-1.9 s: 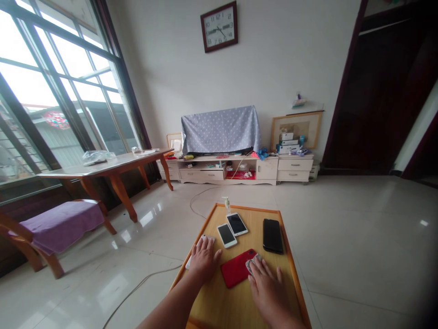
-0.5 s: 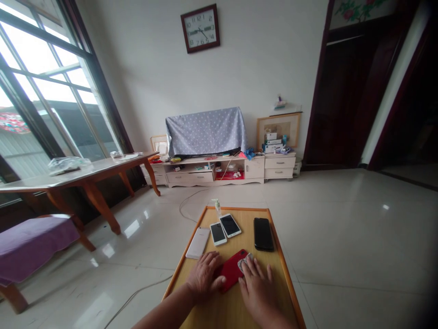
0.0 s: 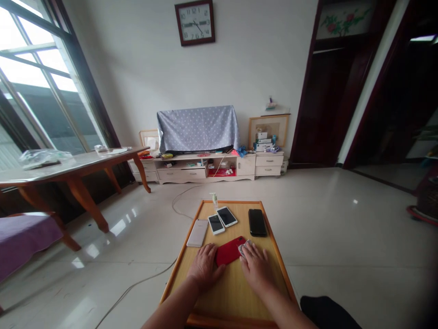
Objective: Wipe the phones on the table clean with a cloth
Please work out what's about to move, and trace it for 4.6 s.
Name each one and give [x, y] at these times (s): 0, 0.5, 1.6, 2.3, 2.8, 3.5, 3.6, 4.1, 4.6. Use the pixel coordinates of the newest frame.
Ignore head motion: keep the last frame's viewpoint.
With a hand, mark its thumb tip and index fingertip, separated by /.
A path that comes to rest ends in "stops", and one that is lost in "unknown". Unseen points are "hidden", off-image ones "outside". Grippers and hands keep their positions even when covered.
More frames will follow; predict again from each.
small white wiping cloth: [244, 248] [227, 258] [240, 246] [241, 249] [240, 251] [221, 258] [230, 252] [227, 252] [221, 254]
left hand: [224, 267]/[220, 248] [219, 266]/[217, 247] [215, 264]/[217, 248] [215, 270]/[211, 252] stops
right hand: [244, 259]/[242, 247] [225, 266]/[224, 256] [237, 255]/[237, 245] [239, 259]/[237, 248] [238, 261]/[236, 249] [218, 268]/[217, 257] [225, 261]/[224, 252] [223, 260]/[221, 253] [219, 262]/[216, 255]

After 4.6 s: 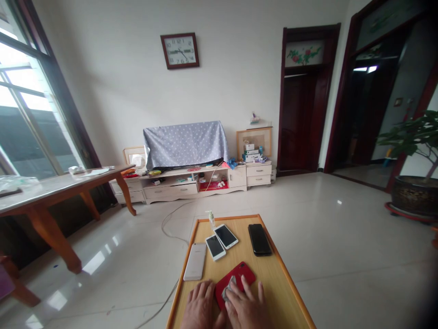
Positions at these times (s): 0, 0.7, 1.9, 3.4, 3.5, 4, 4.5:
small white wiping cloth: [229, 289] [240, 273] [231, 272] hidden [240, 291] [232, 296] [226, 299]
right hand: [228, 301]/[223, 291] [236, 283]/[232, 277] [227, 279]/[223, 275] unknown

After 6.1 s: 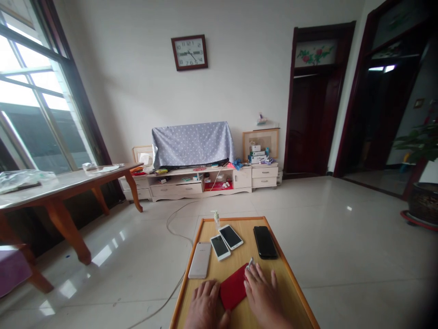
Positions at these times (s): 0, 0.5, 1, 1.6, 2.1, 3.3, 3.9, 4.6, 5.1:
small white wiping cloth: [250, 266] [246, 267] [228, 266] [245, 275] [241, 278] [227, 276] [239, 271] [246, 261] [252, 268]
right hand: [245, 284]/[241, 271] [241, 285]/[238, 272] [228, 279]/[223, 277] [241, 300]/[237, 281] [237, 301]/[233, 286] [225, 293]/[222, 282] [234, 289]/[233, 276] [239, 278]/[239, 266] [247, 287]/[245, 274]

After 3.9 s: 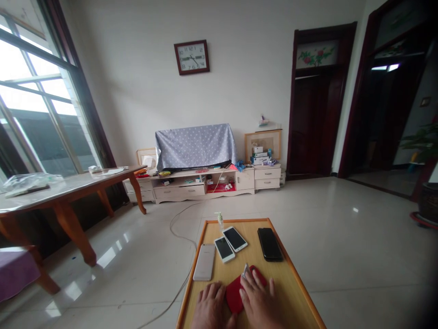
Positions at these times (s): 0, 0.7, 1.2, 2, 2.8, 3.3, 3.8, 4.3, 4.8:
red phone: [244, 290] [241, 290] [242, 288] [244, 287] [243, 306] [239, 294] [238, 291] stops
small white wiping cloth: [245, 272] [251, 263] [258, 269] [257, 283] [248, 321] [242, 297] [250, 287] [248, 282] [251, 279]
left hand: [233, 315]/[228, 289] [232, 319]/[228, 288] [233, 319]/[227, 288] [228, 303]/[225, 281] [235, 306]/[231, 288] outside/[234, 296] [229, 321]/[232, 294] [231, 317]/[232, 294] [227, 317]/[232, 293]
right hand: [240, 290]/[238, 277] [245, 279]/[245, 268] [253, 288]/[250, 275] [251, 297]/[252, 279] [254, 328]/[244, 318] [247, 302]/[241, 299] [249, 288]/[247, 289] [252, 287]/[245, 287] [248, 298]/[244, 282]

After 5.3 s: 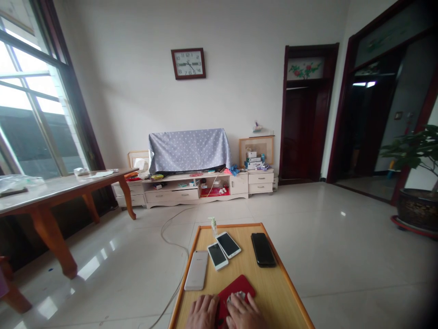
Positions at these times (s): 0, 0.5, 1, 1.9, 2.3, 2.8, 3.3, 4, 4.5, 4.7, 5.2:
small white wiping cloth: [237, 298] [236, 296] [235, 290] [240, 293] [243, 295] [257, 287] [248, 284] [249, 280] [247, 277] [234, 287] [238, 281]
right hand: [229, 318]/[225, 303] [229, 315]/[224, 300] [229, 307]/[224, 293] [242, 284]/[239, 272] [238, 318]/[232, 303] [252, 310]/[245, 291] [245, 303]/[239, 289] [242, 296]/[238, 286] [238, 291]/[235, 282] [228, 305]/[225, 293] [230, 296]/[227, 286]

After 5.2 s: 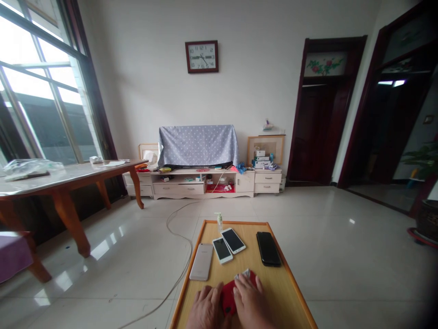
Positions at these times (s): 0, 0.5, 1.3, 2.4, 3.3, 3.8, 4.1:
small white wiping cloth: [244, 275] [236, 275] [241, 294] [242, 293] [262, 276] [260, 284] [258, 302]
left hand: [226, 316]/[225, 286] [227, 315]/[224, 284] [232, 314]/[230, 294] stops
right hand: [236, 289]/[233, 280] [231, 289]/[227, 280] [236, 319]/[232, 300] [240, 313]/[234, 296] [256, 294]/[253, 276] [258, 308]/[250, 289] outside/[248, 310]

